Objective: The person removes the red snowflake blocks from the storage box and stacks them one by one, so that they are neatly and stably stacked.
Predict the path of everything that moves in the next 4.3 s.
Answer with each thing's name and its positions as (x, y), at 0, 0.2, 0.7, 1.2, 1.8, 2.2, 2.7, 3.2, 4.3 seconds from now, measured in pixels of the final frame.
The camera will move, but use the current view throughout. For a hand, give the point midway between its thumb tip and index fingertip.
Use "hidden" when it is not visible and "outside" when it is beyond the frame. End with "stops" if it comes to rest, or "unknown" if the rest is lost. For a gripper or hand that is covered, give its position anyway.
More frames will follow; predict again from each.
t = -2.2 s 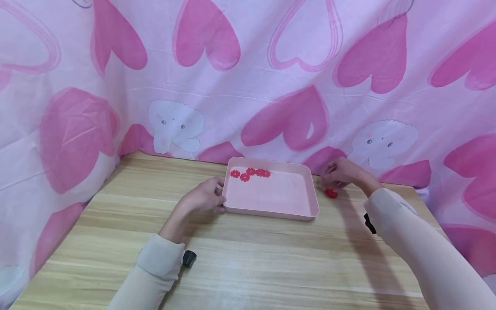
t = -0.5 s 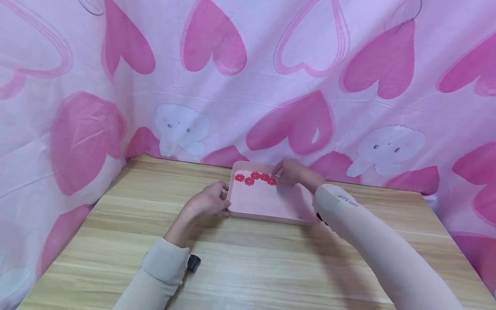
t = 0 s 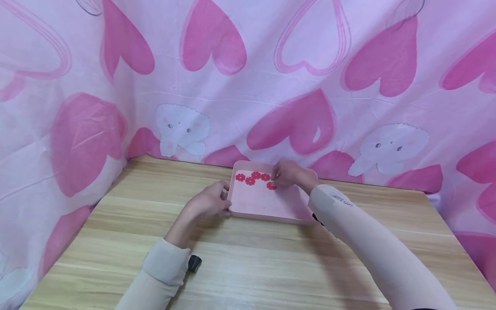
red snowflake block: (271, 185) (270, 185) (267, 187) (266, 188) (267, 186) (268, 185) (271, 185) (277, 182) (297, 177)
right hand: (274, 184) (272, 186) (268, 188) (268, 188) (270, 186) (270, 185) (274, 183) (279, 181) (299, 176)

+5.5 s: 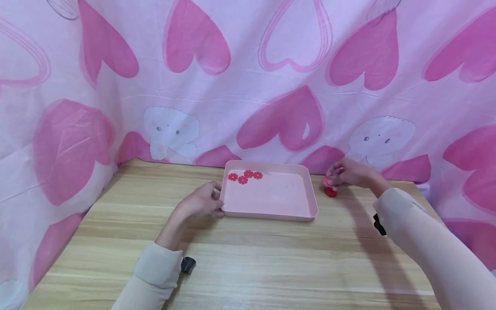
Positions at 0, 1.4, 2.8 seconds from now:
right hand: (329, 182) (333, 188) (285, 163)

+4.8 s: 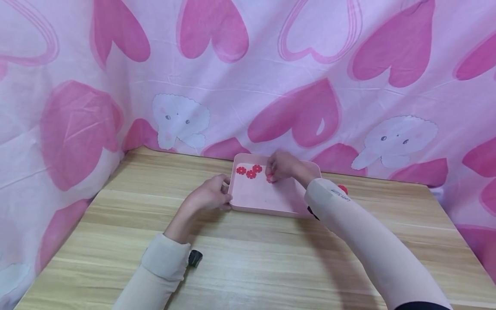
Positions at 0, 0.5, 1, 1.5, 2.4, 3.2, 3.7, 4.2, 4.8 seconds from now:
red snowflake block: (270, 178) (271, 179) (272, 179) (278, 177) (299, 172) (331, 171) (344, 184) (342, 189) (343, 189)
right hand: (269, 179) (272, 179) (273, 178) (280, 176) (300, 170) (332, 171) (348, 184) stops

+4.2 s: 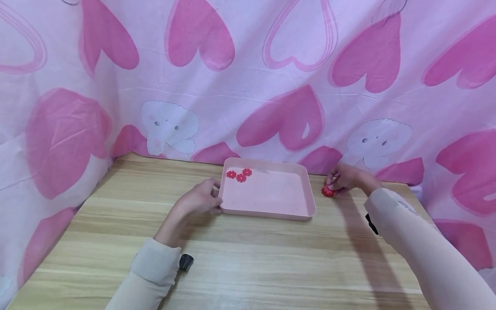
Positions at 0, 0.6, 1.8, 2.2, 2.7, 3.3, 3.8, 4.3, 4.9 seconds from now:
right hand: (332, 188) (332, 187) (295, 167) (272, 167) (250, 171) (248, 181) stops

